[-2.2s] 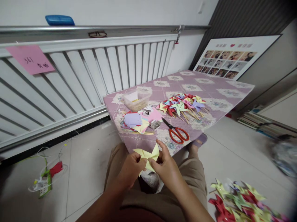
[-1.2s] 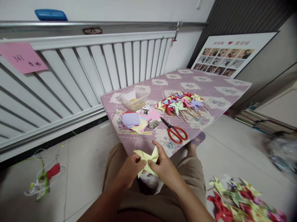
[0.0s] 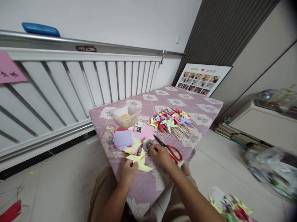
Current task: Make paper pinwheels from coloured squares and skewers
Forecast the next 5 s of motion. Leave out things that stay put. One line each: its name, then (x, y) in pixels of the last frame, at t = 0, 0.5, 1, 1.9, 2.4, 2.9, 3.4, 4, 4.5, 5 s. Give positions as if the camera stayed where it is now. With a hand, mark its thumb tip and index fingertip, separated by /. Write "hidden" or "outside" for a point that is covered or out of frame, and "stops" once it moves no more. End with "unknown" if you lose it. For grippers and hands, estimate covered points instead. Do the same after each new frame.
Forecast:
right hand: (153, 150)/(151, 153) (145, 146)/(147, 145) unknown

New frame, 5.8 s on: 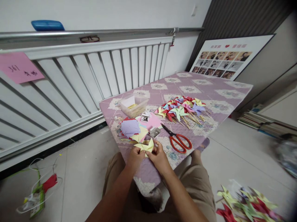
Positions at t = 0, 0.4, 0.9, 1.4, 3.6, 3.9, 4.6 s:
yellow paper pinwheel: (145, 147) (146, 148) (147, 149) (148, 151) (135, 150) stops
left hand: (144, 151)/(144, 154) (144, 151)/(145, 152) (145, 152)/(147, 151) (145, 154)/(147, 153) (134, 148)/(132, 147) stops
right hand: (147, 151)/(151, 142) (146, 152)/(145, 149) (147, 153)/(145, 151) (147, 153)/(146, 153) (154, 141)/(152, 142) (154, 143)/(151, 142) (156, 145)/(153, 146)

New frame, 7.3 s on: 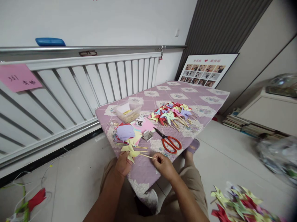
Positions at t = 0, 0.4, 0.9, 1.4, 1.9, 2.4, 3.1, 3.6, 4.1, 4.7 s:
yellow paper pinwheel: (130, 152) (131, 151) (133, 154) (135, 158) (138, 162) (137, 165) (132, 167) stops
wooden skewer: (148, 156) (144, 153) (156, 160) (157, 173) (154, 170) (149, 173) (144, 176) (143, 176) stops
right hand: (152, 159)/(154, 162) (151, 153)/(152, 155) (160, 149)/(161, 153) (153, 155)/(154, 157) (149, 159)/(151, 159) (143, 164)/(146, 168) (141, 172)/(142, 177) stops

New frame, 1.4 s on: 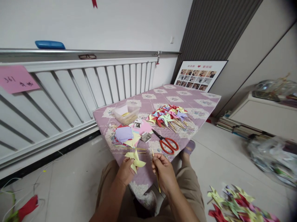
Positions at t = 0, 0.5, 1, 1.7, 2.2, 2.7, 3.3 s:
yellow paper pinwheel: (134, 158) (138, 162) (137, 165) (132, 167) stops
wooden skewer: (156, 171) (154, 169) (149, 171) (144, 173) (143, 174) stops
right hand: (152, 155)/(152, 157) (149, 159)/(150, 159) (143, 163)/(146, 168) (141, 171)/(143, 176) stops

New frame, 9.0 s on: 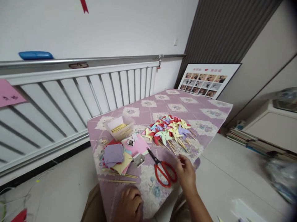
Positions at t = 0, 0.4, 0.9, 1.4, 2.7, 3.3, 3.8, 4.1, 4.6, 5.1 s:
purple paper square: (114, 154) (114, 154) (114, 154) (113, 152) hidden (128, 186) (122, 192) (123, 194) (124, 191) (124, 196)
left hand: (136, 205)/(142, 203) (137, 205)/(141, 205) (106, 168)/(110, 165) (114, 160)/(113, 152) unknown
right hand: (177, 159)/(178, 155) (140, 179)/(138, 178) (137, 179)/(135, 178) (135, 179)/(134, 178) (136, 179)/(135, 178) (134, 180)/(133, 179) (130, 188)/(128, 183) (123, 200)/(123, 194) (124, 197)/(124, 190) (128, 196)/(128, 190)

